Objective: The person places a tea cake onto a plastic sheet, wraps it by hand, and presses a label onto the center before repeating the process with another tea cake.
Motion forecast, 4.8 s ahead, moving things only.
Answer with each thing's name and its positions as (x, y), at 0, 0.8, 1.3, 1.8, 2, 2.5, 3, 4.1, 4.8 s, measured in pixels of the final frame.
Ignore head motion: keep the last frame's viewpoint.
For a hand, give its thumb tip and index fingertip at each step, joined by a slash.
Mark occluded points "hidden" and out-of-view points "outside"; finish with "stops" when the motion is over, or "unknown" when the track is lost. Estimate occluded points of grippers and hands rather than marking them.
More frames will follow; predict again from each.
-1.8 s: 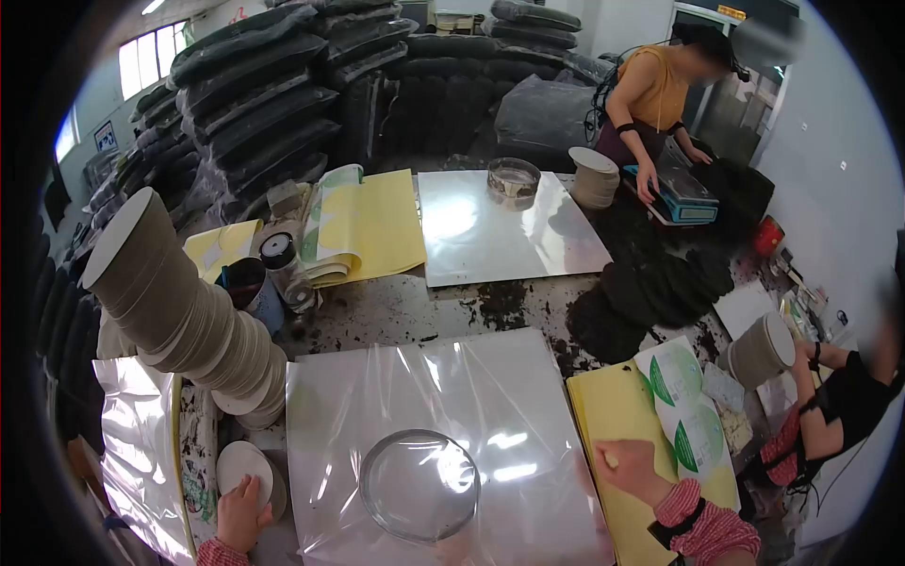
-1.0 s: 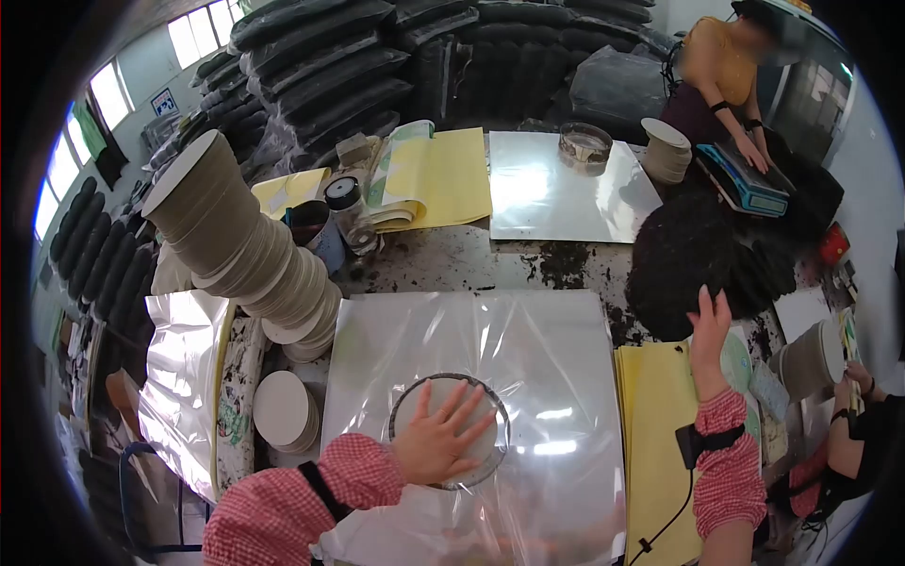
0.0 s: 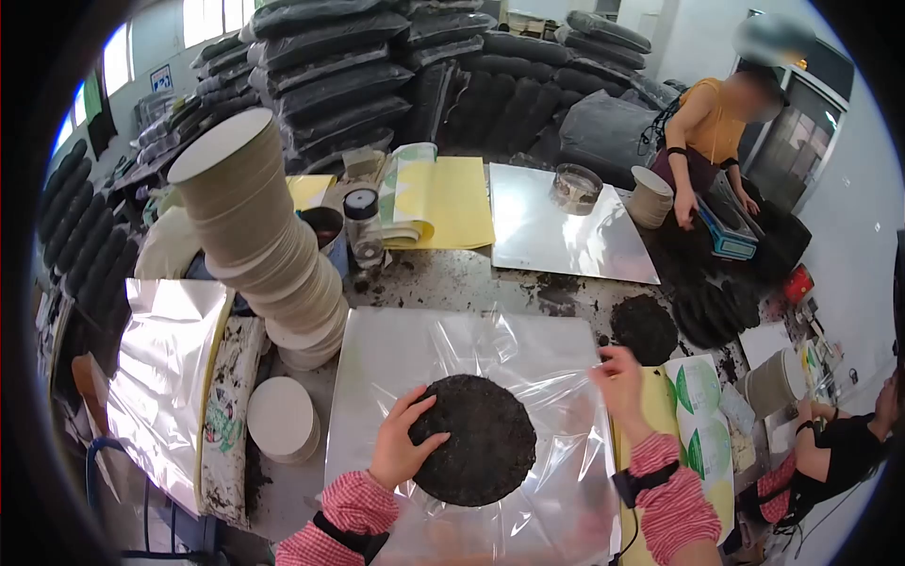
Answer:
left hand: (443, 442)/(432, 403) (457, 458)/(461, 395) (460, 486)/(472, 452) (464, 487)/(453, 469) (460, 487)/(447, 473) (404, 409)/(408, 385) outside (456, 475)/(453, 457) (482, 468)/(461, 428)
right hand: (590, 377)/(596, 359) (475, 480)/(480, 399) (473, 467)/(474, 411) (489, 492)/(489, 480) (479, 488)/(487, 477) (455, 477)/(430, 446) (453, 460)/(444, 430) (557, 455)/(569, 413) (500, 419)/(501, 381)

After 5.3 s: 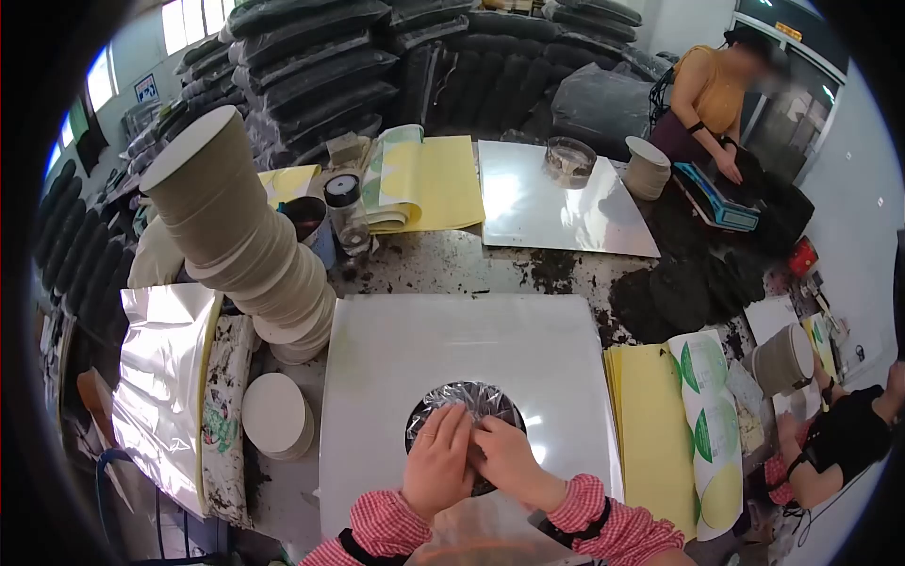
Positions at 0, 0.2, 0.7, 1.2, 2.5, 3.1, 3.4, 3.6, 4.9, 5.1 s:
metal ring mold: (465, 437) (465, 437) (465, 437) (465, 437) (465, 438) (449, 522) (437, 505) (441, 502) (455, 435) (455, 435)
clear plastic wrapping sheet: hidden hidden hidden hidden hidden (461, 453) (461, 453) (450, 452) (470, 418) (470, 418)
round green and white label: (715, 429) (715, 429) (723, 427) (722, 425) (468, 435) hidden hidden hidden hidden hidden
left hand: (466, 451)/(465, 412) (475, 462)/(470, 416) (490, 468)/(482, 416) (485, 465)/(482, 416) (415, 442)/(407, 415) (416, 532)/(419, 490) (371, 516)/(369, 500) (349, 559)/(346, 548) (297, 442)/(272, 408) (294, 445)/(277, 414)
right hand: (469, 451)/(472, 444) (480, 441)/(488, 436) (695, 455)/(699, 452) (729, 436)/(728, 435) (435, 471)/(421, 420) (389, 546)/(372, 500) (449, 525)/(439, 493) (488, 550)/(491, 518) outside (644, 386)/(659, 351)

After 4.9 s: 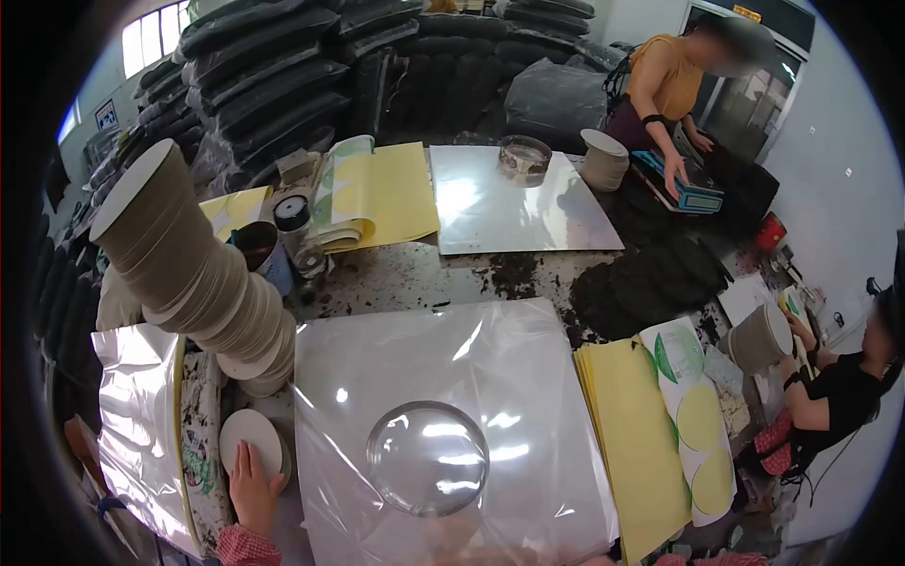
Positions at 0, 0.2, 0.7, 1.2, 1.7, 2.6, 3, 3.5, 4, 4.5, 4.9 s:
dark round tea cake: (611, 303) (611, 303) (613, 293) (546, 313) (438, 462) (431, 460) (430, 460) (430, 457) (429, 456) (430, 456) (436, 465)
round cardboard disc: (250, 446) (248, 445) (366, 438) (430, 459) hidden hidden hidden hidden hidden hidden hidden
left hand: (277, 476)/(247, 444) (275, 478)/(254, 450) (371, 504)/(366, 471) (464, 483)/(467, 435) (421, 470)/(390, 415) (418, 463)/(400, 416) (423, 483)/(418, 446) (437, 505)/(421, 490) (371, 398)/(373, 389) outside (412, 544)/(391, 517)
right hand: outside (619, 384)/(631, 348) (620, 309)/(624, 279) (567, 364)/(551, 329) (468, 516)/(440, 491) (441, 496)/(422, 417) (435, 476)/(427, 412) (452, 487)/(470, 474) (432, 468)/(421, 449) (412, 499)/(385, 454) (454, 491)/(435, 461)

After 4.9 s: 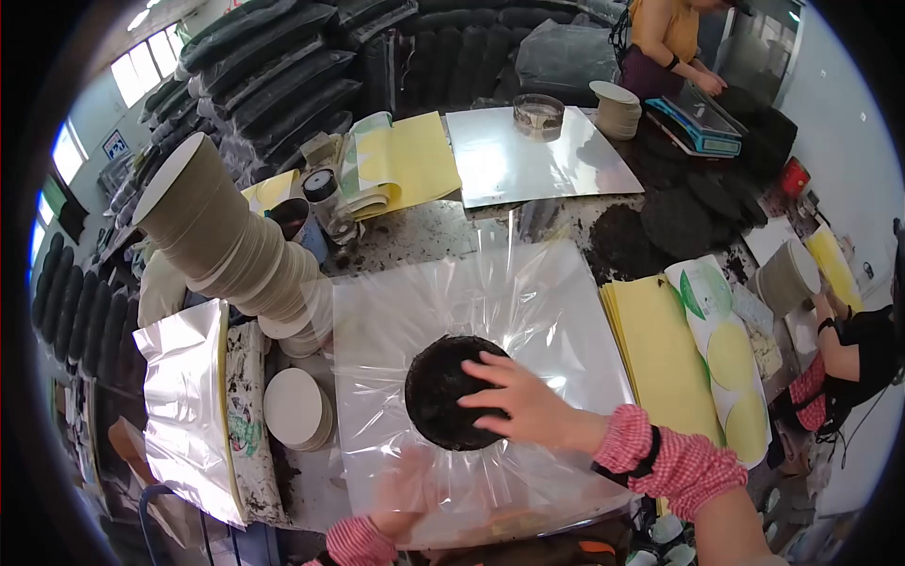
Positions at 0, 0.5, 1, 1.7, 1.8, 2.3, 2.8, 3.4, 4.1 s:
label backing sheet: (725, 357) (725, 357) (725, 357) (725, 357) (725, 357) (725, 357) (725, 357) (725, 357) (715, 336)
left hand: (446, 485)/(426, 458) (475, 434)/(451, 445) (477, 433)/(424, 375) (472, 413)/(463, 392) (485, 412)/(462, 374) (498, 422)/(476, 374) (501, 427)/(469, 376) stops
right hand: (484, 424)/(464, 392) (613, 366)/(620, 342) (476, 410)/(457, 384) (469, 383)/(466, 373) (470, 379)/(470, 364) (488, 383)/(494, 385) (687, 308)/(691, 301) (682, 291)/(692, 293) (699, 276)/(701, 274)

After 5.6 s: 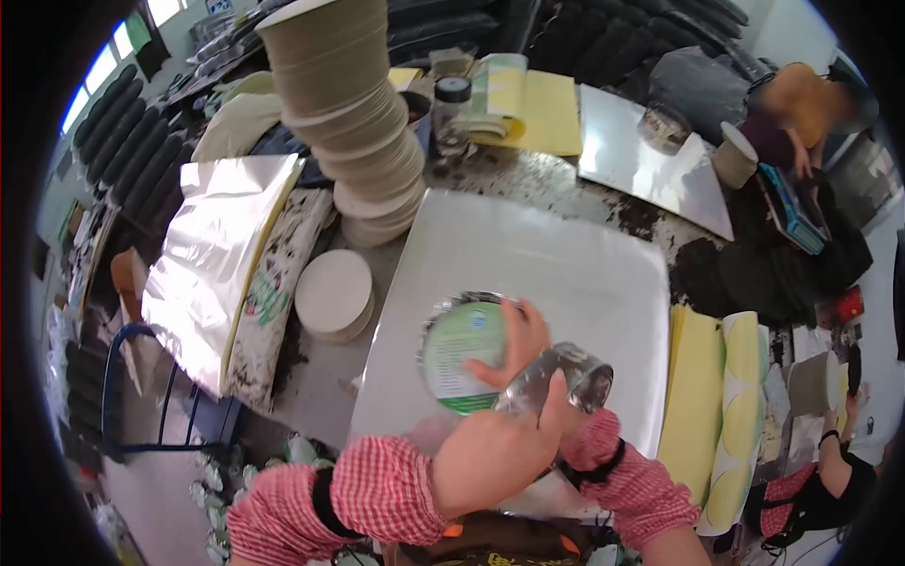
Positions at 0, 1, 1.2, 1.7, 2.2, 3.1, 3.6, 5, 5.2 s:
metal ring mold: (554, 396) (491, 403) (491, 422) (531, 339) stops
dark round tea cake: (749, 276) (749, 276) (749, 276) (749, 276) (749, 276) (688, 224) (535, 333) (540, 330) (526, 330)
clear plastic wrapping sheet: (530, 325) (520, 351) (516, 354) (531, 346) (550, 330) (538, 339) (538, 331) stops
round cardboard disc: (332, 291) (332, 291) (332, 291) (332, 291) (334, 287) (525, 342) hidden hidden hidden
left hand: (523, 443)/(550, 377) (380, 461)/(373, 443) (382, 459)/(382, 447) (394, 455)/(396, 448) (332, 334)/(323, 300) (544, 383)/(562, 333) (503, 327)/(509, 286) (532, 381)/(534, 366) (539, 385)/(528, 374)
right hand: (464, 367)/(499, 309) (514, 461)/(536, 441) (518, 483)/(538, 462) (549, 410)/(566, 387) (705, 354)/(708, 350) (709, 270)/(699, 253) (567, 395)/(551, 363) (574, 323)/(592, 272) (562, 323)/(573, 278)

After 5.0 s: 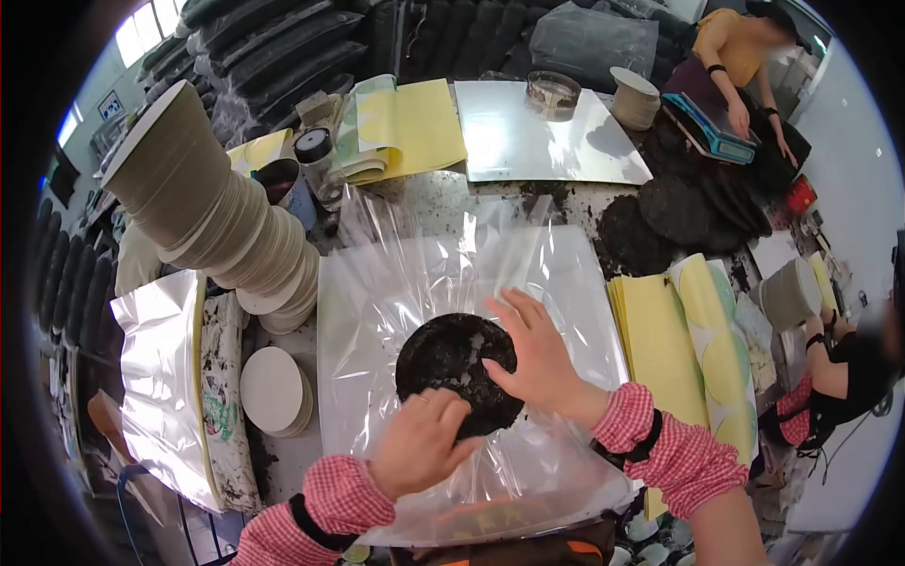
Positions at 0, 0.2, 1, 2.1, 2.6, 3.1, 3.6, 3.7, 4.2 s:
round green and white label: hidden hidden hidden hidden hidden hidden (744, 432) (744, 431) (683, 329)
left hand: (468, 429)/(465, 414) (485, 421)/(472, 412) (358, 412)/(353, 396) (459, 372)/(389, 324) (474, 401)/(447, 352) (499, 414)/(472, 349) stops
right hand: (494, 354)/(493, 299) (489, 349)/(484, 302) (583, 385)/(597, 349) (469, 392)/(445, 378) (474, 398)/(471, 382) (733, 347)/(739, 371) (714, 448)/(723, 440) (720, 451)/(725, 444) (659, 372)/(685, 335)

